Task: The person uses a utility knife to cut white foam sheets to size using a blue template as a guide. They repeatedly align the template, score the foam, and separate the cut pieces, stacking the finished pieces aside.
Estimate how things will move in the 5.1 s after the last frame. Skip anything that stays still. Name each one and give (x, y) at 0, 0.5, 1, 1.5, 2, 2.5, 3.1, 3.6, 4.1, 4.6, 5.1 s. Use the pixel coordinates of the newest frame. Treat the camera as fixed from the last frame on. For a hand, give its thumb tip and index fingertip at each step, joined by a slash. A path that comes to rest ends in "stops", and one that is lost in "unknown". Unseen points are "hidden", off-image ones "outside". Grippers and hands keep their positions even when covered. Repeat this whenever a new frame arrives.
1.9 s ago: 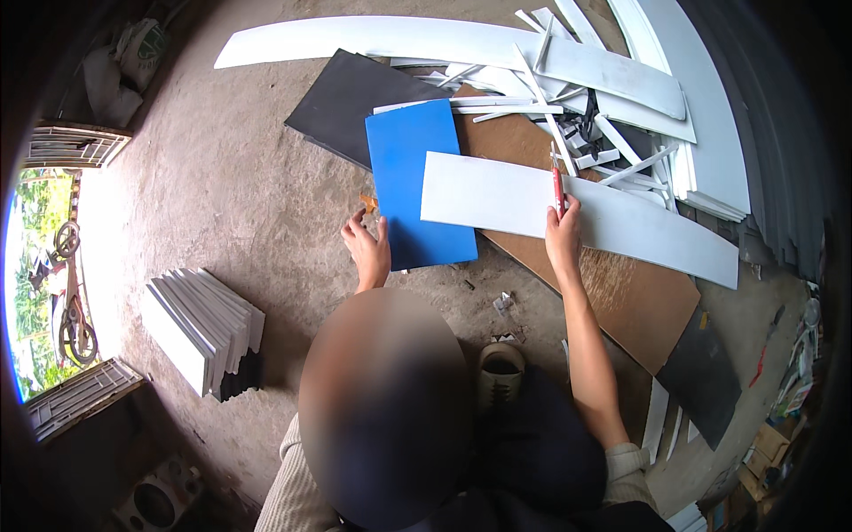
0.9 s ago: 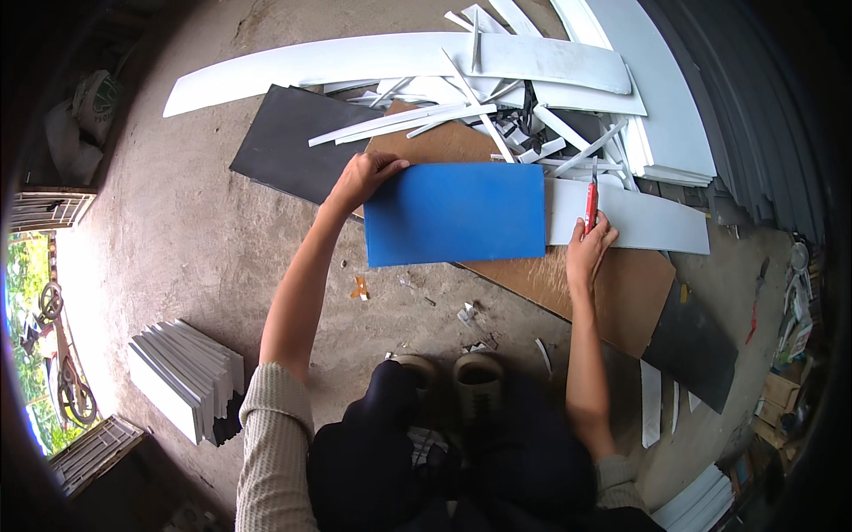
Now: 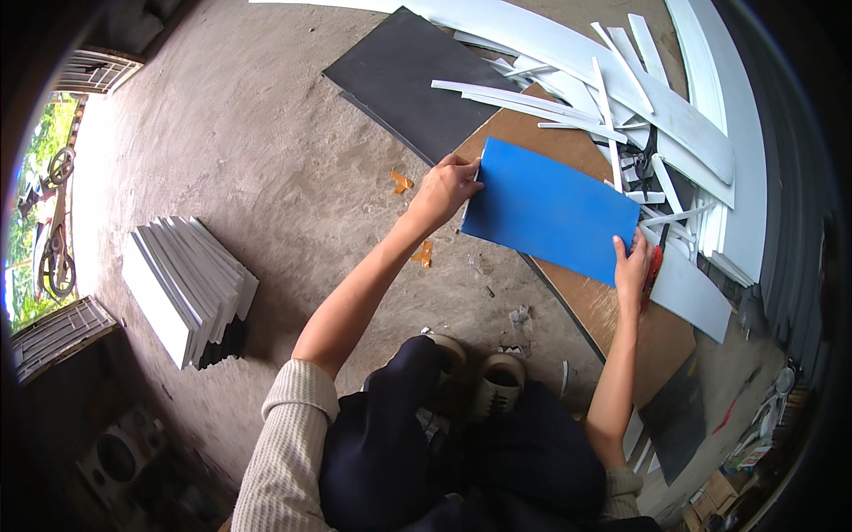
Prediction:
blue rectangular template: (551, 210) (547, 210) (552, 211) (556, 202) (553, 200) (561, 205) (561, 207) (584, 212) (581, 211) stops
red utility knife: (656, 259) (659, 255) (657, 257) (657, 258) (657, 260) (657, 260) (657, 260) (652, 257) (633, 257) (628, 243) (614, 289)
left hand: (480, 185)/(481, 162) (478, 188)/(479, 164) (478, 180)/(489, 142) (486, 187)/(481, 158) (478, 189)/(475, 163) (469, 187)/(468, 159) (462, 186)/(460, 160) (566, 257)/(587, 211) (579, 267)/(600, 220) unknown
right hand: (617, 236)/(636, 227) (617, 240)/(634, 229) (616, 240)/(633, 226) (616, 235)/(637, 219) (613, 234)/(634, 216) (612, 242)/(630, 217) (606, 241)/(625, 216) (629, 260)/(655, 255) (617, 259)/(626, 255) (613, 247)/(621, 241) (614, 253)/(609, 255)

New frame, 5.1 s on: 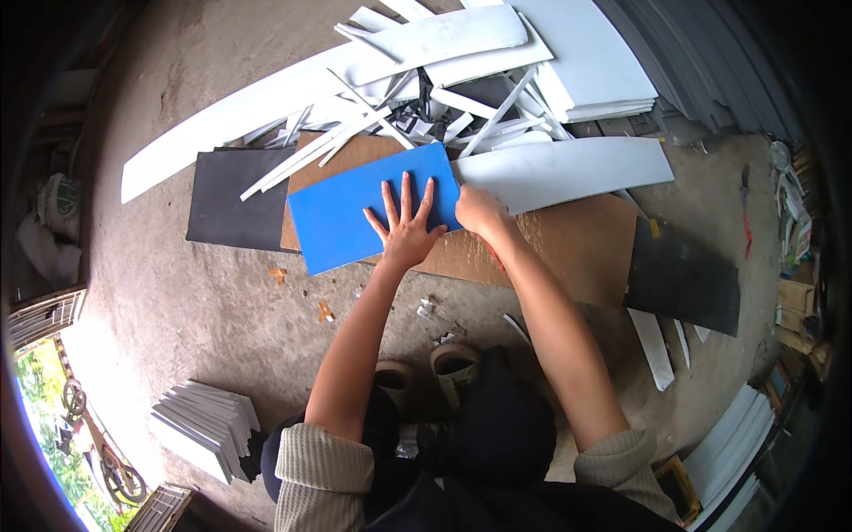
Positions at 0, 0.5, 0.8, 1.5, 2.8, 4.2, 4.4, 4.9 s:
blue rectangular template: (378, 205) (377, 205) (378, 205) (379, 207) (258, 223) stops
red utility knife: (482, 231) (477, 210) (475, 197) hidden (492, 187) hidden (497, 235) (497, 235)
long white foam sheet: (559, 170) (559, 170) (559, 170) (559, 170) (504, 185) (559, 170) (574, 165) (584, 160)
rectangular white foam piece: hidden hidden hidden hidden hidden (376, 221) (428, 202) (342, 252)
right hand: (464, 200)/(468, 202) (477, 256)/(482, 250) (473, 203)/(480, 197) (477, 242)/(481, 239) (474, 196)/(496, 181) (473, 219)/(484, 215) (495, 199)/(510, 198) (425, 168)/(422, 137)

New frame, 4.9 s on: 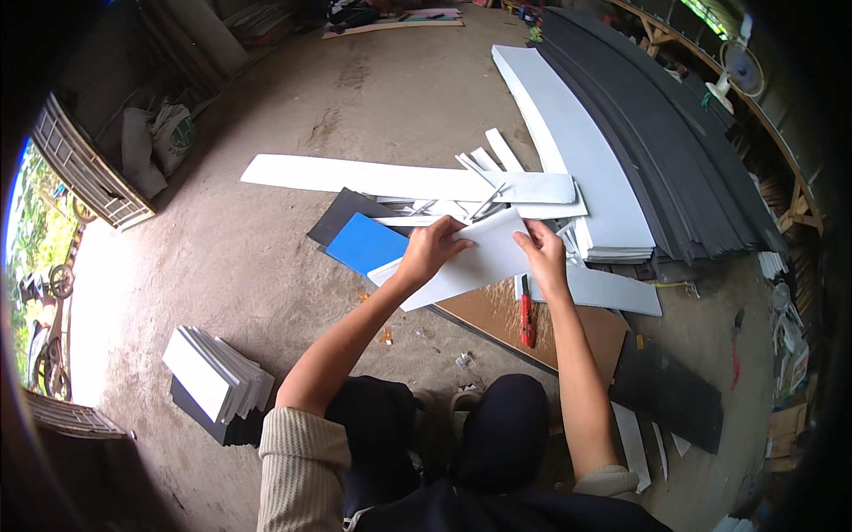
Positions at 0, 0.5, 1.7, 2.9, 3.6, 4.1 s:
blue rectangular template: (365, 245) (377, 250) (395, 257) (429, 304) (418, 276) (406, 292)
rectangular white foam piece: (466, 259) (460, 285) (456, 290) hidden (438, 243) hidden
left hand: (471, 245)/(457, 233) (372, 281)/(369, 279) (417, 283)/(407, 278) (379, 289)/(371, 275) (365, 260)/(334, 257) (400, 288)/(383, 276)
right hand: (516, 234)/(517, 224) (527, 259)/(524, 253) (476, 274)/(477, 272) (478, 300)/(494, 287) (469, 290)/(474, 285) (471, 309)/(472, 302)

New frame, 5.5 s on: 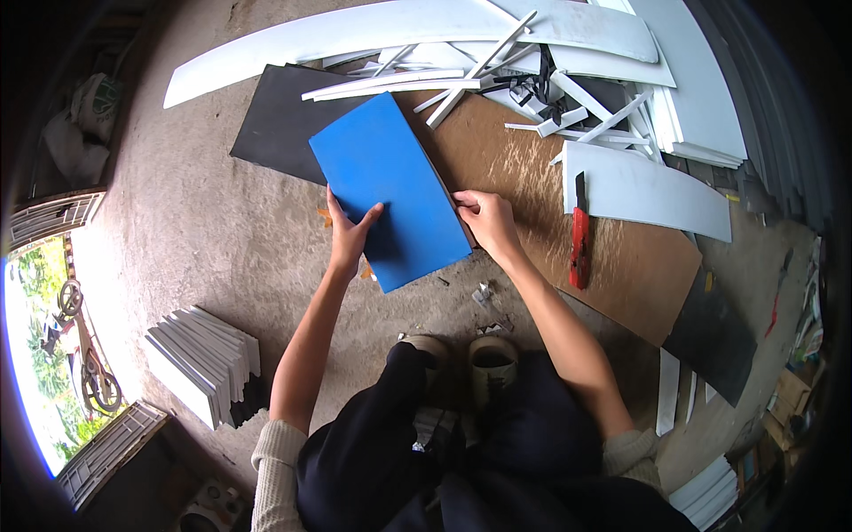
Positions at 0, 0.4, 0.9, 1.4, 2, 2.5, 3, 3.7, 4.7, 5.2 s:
red utility knife: (579, 239) (579, 239) (579, 239) (579, 239) (579, 239) (577, 213) (519, 195) (449, 192) (468, 217) (476, 243)
left hand: (380, 206)/(333, 184) (390, 213)/(333, 185) (386, 207)/(331, 180) (384, 206)/(332, 178) (387, 206)/(335, 178) (386, 206)/(314, 175) (432, 223)/(397, 144) stops
right hand: (463, 208)/(458, 195) (459, 204)/(455, 191) (458, 196)/(454, 184) (457, 197)/(454, 185) (458, 196)/(454, 183) (558, 200)/(574, 177) (514, 205)/(519, 196) (439, 187)/(452, 185) (465, 228)/(477, 222) (457, 218)/(464, 218)

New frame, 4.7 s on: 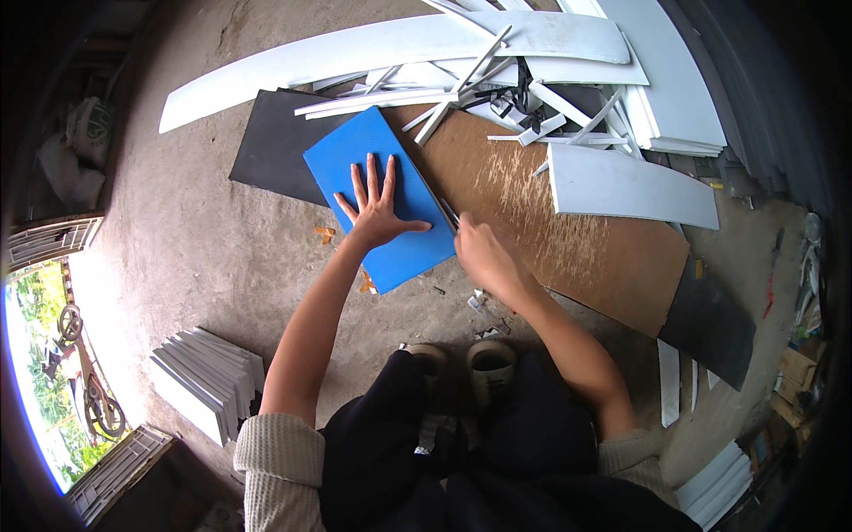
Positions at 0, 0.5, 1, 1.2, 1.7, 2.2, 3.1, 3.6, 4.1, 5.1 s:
blue rectangular template: (381, 198) (377, 201) (381, 198) (382, 194) (379, 196) (315, 191) (301, 207) stops
red utility knife: (457, 226) (466, 250) (497, 222) (506, 184) (510, 208) (510, 208) (507, 198) (457, 285) (440, 271) (419, 262)
rectangular white foam piece: hidden hidden hidden hidden hidden (405, 179) (371, 174) (362, 169) (366, 169) (359, 168)
left hand: (426, 233)/(389, 160) (424, 234)/(387, 161) (426, 233)/(390, 162) (396, 226)/(343, 201) (355, 230)/(359, 231) (322, 214)/(281, 212) (412, 250)/(392, 192) (393, 237)/(373, 183) stops
right hand: (456, 237)/(466, 231) (447, 229)/(454, 228) (493, 236)/(503, 229) (507, 196)/(518, 186) (453, 224)/(456, 218) (468, 205)/(470, 201) (513, 211)/(526, 186) (463, 266)/(485, 258) (456, 261)/(485, 252) (441, 250)/(475, 242)

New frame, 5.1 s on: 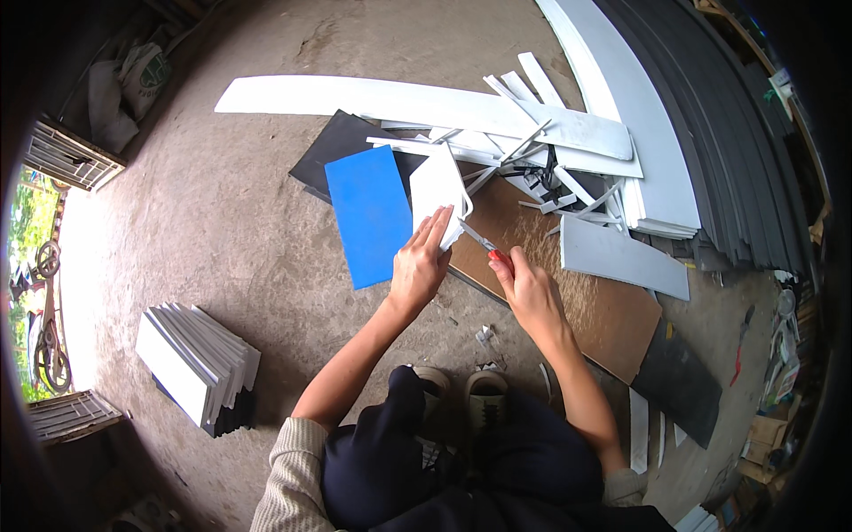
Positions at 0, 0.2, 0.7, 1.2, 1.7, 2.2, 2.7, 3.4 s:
red utility knife: (497, 257) (497, 240) (500, 238) (480, 228) (472, 205) (478, 208) (477, 200) (502, 195)
left hand: (444, 253)/(448, 207) (453, 272)/(466, 226) (447, 261)/(451, 216) (443, 256)/(440, 211) (449, 242)/(448, 208) (448, 240)/(449, 208) (439, 237)/(438, 203) (434, 257)/(434, 217)
right hand: (494, 265)/(512, 268) (495, 246)/(513, 252) (498, 244)/(513, 251) (476, 230)/(499, 239) (468, 208)/(490, 218) (476, 212)/(496, 219) (472, 204)/(494, 214) (501, 198)/(513, 208)

